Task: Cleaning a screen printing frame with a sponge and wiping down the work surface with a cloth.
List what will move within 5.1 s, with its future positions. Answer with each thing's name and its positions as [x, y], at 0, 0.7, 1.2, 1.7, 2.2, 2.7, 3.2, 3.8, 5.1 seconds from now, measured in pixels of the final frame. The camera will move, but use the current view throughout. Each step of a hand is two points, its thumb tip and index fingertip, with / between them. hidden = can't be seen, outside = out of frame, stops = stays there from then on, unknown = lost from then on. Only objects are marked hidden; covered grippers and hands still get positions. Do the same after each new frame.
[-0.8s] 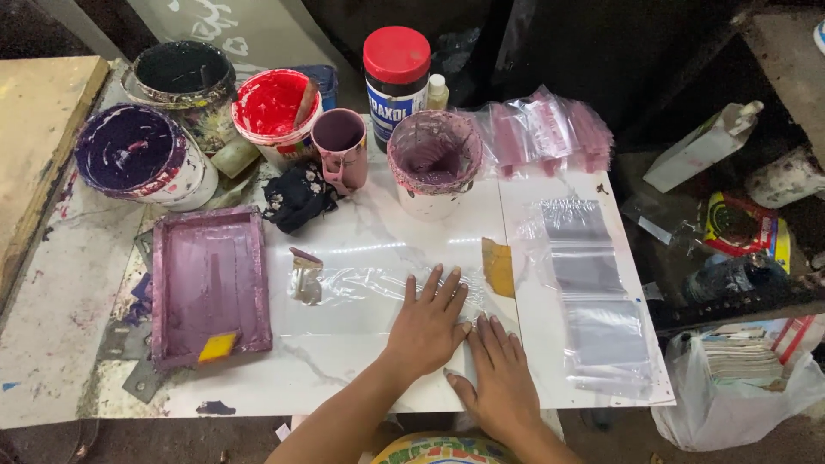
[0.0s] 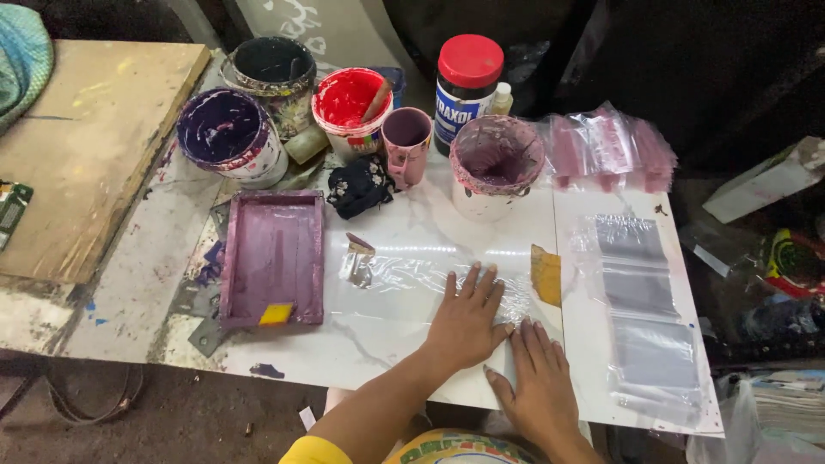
left hand: [513, 323]/[501, 282] [432, 321]/[413, 281] [430, 319]/[410, 284] [431, 321]/[411, 284] [431, 319]/[410, 282] [430, 319]/[410, 283] [430, 319]/[409, 284] [419, 287]/[404, 261] [432, 334]/[399, 294]
right hand: [491, 372]/[514, 331] [492, 373]/[513, 331] [492, 370]/[512, 331] [490, 369]/[507, 328] [489, 367]/[513, 326] [489, 369]/[502, 326] [489, 368]/[509, 326] [479, 297]/[485, 266] [504, 307]/[513, 279]

